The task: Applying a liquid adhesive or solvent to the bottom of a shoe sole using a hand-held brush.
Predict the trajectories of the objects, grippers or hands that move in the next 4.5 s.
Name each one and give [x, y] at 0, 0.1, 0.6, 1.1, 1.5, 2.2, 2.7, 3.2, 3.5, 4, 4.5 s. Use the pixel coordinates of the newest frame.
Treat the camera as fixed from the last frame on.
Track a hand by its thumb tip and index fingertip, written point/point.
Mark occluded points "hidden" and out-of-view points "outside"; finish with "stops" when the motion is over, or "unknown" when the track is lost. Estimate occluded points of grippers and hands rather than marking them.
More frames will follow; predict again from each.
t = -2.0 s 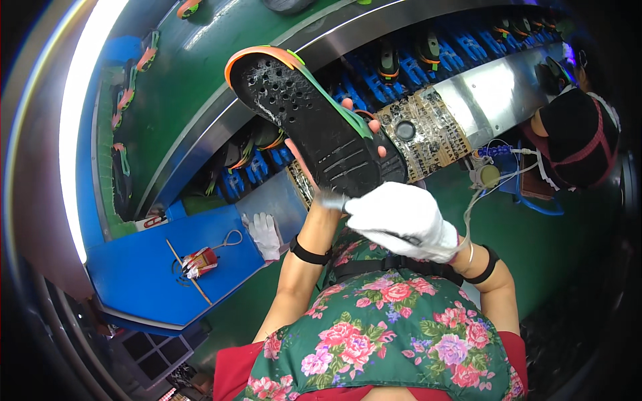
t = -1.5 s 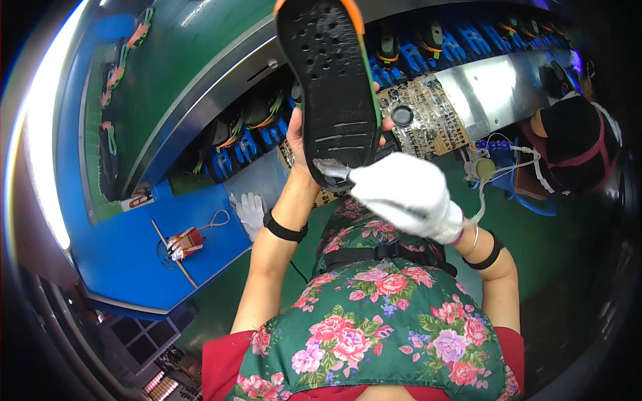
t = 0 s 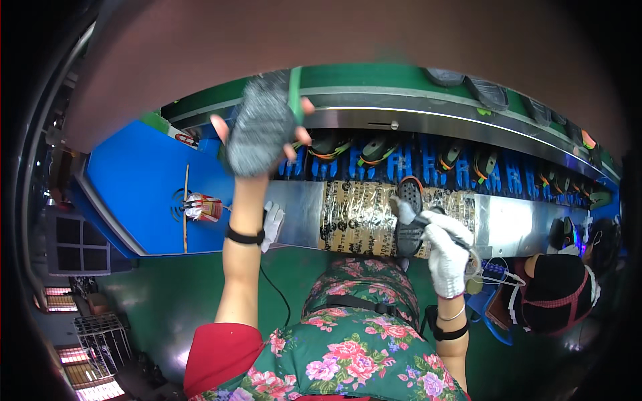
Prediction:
glue brush with feed tube: [419, 220] [403, 228] [419, 234] [461, 237] [415, 225] [439, 200] [432, 201] [400, 220] [397, 225] [397, 231] [400, 237]
black sole with orange-green trim: [264, 120] [225, 98] [231, 86] [240, 72] [250, 57] stops
black sole with orange-green trim: [444, 76] [444, 76] [427, 78] [330, 110] [365, 244] [403, 229] [402, 228] [396, 204] [385, 201] [391, 195] [384, 177]
left hand: [205, 118]/[288, 87] [201, 94]/[241, 67] [426, 84]/[418, 61] [244, 113]/[243, 94] [364, 169]/[375, 183] [360, 202]/[416, 212] [367, 205]/[409, 212] [358, 204]/[403, 215] [348, 195]/[395, 208] [344, 175]/[410, 199] [326, 164]/[403, 180]
right hand: [430, 232]/[433, 218] [411, 236]/[412, 224] [427, 239]/[428, 229] [468, 245]/[468, 233] [423, 236]/[425, 218] [433, 227]/[442, 209] [424, 243]/[430, 223] [408, 246]/[413, 228] [403, 249]/[405, 234] [396, 260]/[396, 245] [401, 261]/[404, 252]

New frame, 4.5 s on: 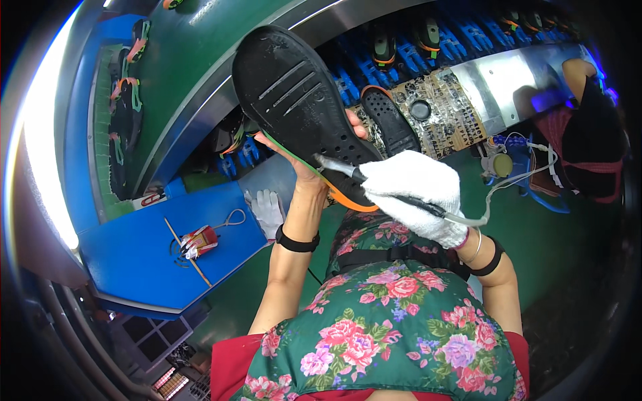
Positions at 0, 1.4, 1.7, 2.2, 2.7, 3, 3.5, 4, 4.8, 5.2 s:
glue brush with feed tube: [357, 174] [363, 187] [360, 188] [383, 173] [367, 198] [363, 198] [394, 159] [394, 163] [364, 131] [370, 134]
black sole with orange-green trim: [305, 118] [280, 102] [290, 99] [297, 93] [350, 103] [371, 111] [356, 129] [366, 151] [379, 138] [365, 129]
left hand: [249, 143]/[337, 104] [254, 124]/[331, 96] [232, 140]/[333, 88] [238, 127]/[341, 88] [269, 97]/[376, 87] [292, 93]/[388, 100] [322, 111]/[374, 115] [323, 151]/[363, 144] [345, 159]/[395, 147] [335, 149]/[387, 137]
right hand: [376, 201]/[369, 190] [381, 210]/[377, 202] [377, 214]/[375, 206] [398, 198]/[395, 185] [387, 223]/[376, 215] [387, 225]/[368, 218] [407, 177]/[405, 162] [406, 185]/[405, 176] [397, 177]/[373, 150] [395, 170]/[387, 153]

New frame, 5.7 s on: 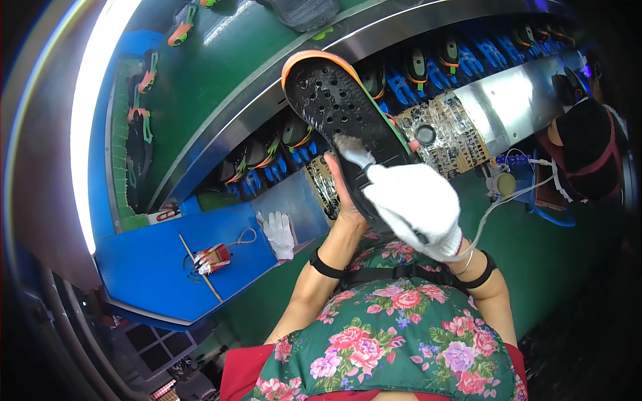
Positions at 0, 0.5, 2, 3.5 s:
glue brush with feed tube: [371, 167] [366, 199] [378, 207] [389, 191]
black sole with orange-green trim: [346, 130] [332, 125] [394, 128] hidden
left hand: [316, 153]/[386, 121] [301, 144]/[366, 105] [327, 138]/[377, 128] [168, 154]/[183, 124]
right hand: [386, 203]/[376, 191] [386, 220]/[380, 208] [394, 239]/[382, 232] [401, 193]/[397, 180]

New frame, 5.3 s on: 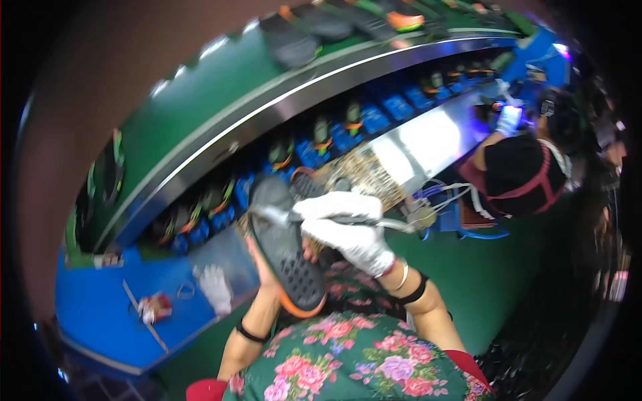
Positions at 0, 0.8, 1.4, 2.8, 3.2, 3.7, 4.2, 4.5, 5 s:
glue brush with feed tube: [295, 216] [275, 202] [258, 234] [279, 246] [278, 253] [285, 252] [287, 255] [278, 262] [287, 262]
black sole with orange-green trim: [284, 246] [290, 232] [274, 217] [245, 209] [235, 201] [228, 197] [226, 192] [230, 191] [233, 195]
left hand: [244, 238]/[297, 225] [246, 239]/[280, 212] [241, 234]/[284, 209] [205, 223]/[267, 192] [192, 222]/[257, 186] [192, 214]/[257, 193] [188, 210]/[257, 190] [191, 212]/[261, 190] [189, 217]/[259, 183]
right hand: [310, 234]/[302, 221] [293, 238]/[280, 223] [278, 253]/[264, 240] [299, 266]/[290, 258] [296, 272]/[289, 265] [303, 268]/[298, 261] [304, 270]/[298, 261] [297, 283]/[285, 274] [305, 278]/[302, 271]

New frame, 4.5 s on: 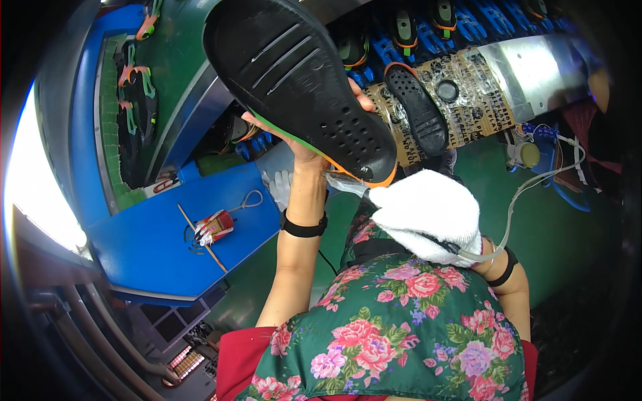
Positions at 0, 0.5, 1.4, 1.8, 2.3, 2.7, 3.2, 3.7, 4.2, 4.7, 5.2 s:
glue brush with feed tube: [367, 194] [380, 194] [385, 195] [393, 180] [392, 219] [386, 207] [415, 135] [411, 157] [383, 94] [375, 118] [377, 140]
black sole with orange-green trim: [299, 88] [306, 95] [339, 72] [340, 69] [372, 97] [397, 117] [380, 129] [371, 145] [378, 130] [380, 119] [353, 109]
left hand: [242, 124]/[345, 86] [244, 128]/[342, 76] [287, 109]/[372, 81] [246, 97]/[368, 64] [280, 73]/[394, 66] [335, 68]/[413, 100] [365, 114]/[405, 119] [310, 133]/[379, 116] [339, 139]/[399, 119] [344, 140]/[401, 126] [318, 123]/[381, 97]
right hand: [389, 225]/[376, 217] [400, 219]/[399, 212] [404, 227]/[395, 222] [408, 206]/[410, 195] [416, 234]/[410, 225] [417, 229]/[396, 219] [434, 151]/[428, 136] [425, 182]/[423, 173] [415, 155]/[393, 132] [396, 174]/[371, 150] [404, 169]/[400, 159]

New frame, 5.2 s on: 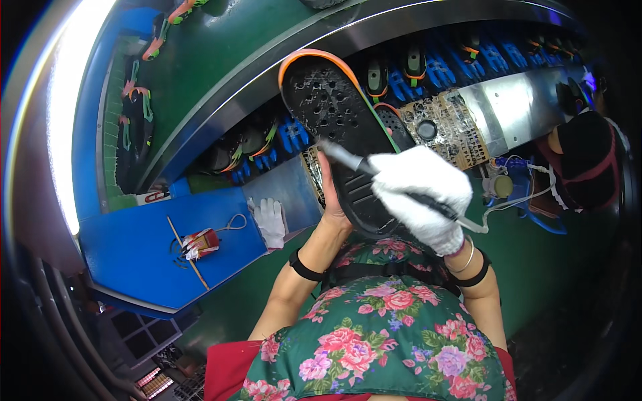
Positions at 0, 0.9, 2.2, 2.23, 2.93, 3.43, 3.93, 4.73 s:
glue brush with feed tube: [365, 166] [347, 210] [357, 203] [356, 204] [355, 120] [358, 170] [383, 170] [390, 179]
black sole with orange-green trim: [346, 140] [327, 121] [360, 134] [363, 133] [318, 153] [154, 133] [136, 116] [136, 116]
black sole with orange-green trim: outside outside outside outside outside outside [305, 2] [337, 198]
left hand: [313, 151]/[368, 133] [280, 133]/[348, 94] [310, 132]/[360, 124] [310, 130]/[359, 123] [305, 157]/[351, 144] [148, 145]/[172, 102] [294, 30]/[283, 15] [286, 131]/[303, 129]
right hand: [386, 192]/[383, 181] [364, 230]/[353, 220] [371, 239]/[364, 232] [371, 241]/[361, 234] [371, 153]/[365, 146] [374, 178]/[369, 160] [396, 173]/[394, 160] [415, 185]/[408, 161]

